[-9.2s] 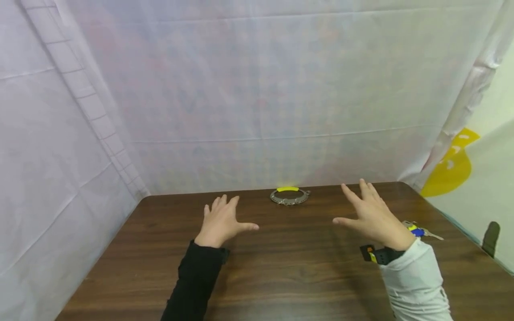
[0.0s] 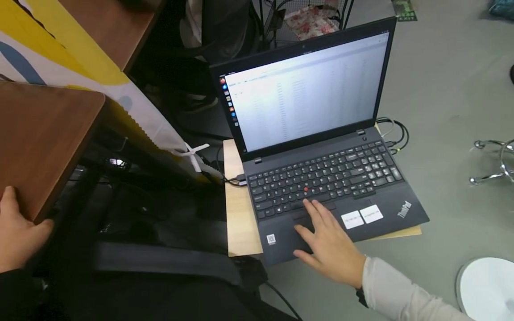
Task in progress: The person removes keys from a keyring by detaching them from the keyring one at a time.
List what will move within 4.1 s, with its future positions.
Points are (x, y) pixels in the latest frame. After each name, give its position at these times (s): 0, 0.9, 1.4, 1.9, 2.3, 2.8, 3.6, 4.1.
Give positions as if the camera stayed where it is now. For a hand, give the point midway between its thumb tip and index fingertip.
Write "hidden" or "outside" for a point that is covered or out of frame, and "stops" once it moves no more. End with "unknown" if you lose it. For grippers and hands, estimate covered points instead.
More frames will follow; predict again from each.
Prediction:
right hand: (293, 240) (308, 231) (307, 232) (311, 231) (310, 229) (309, 229) (307, 235) unknown

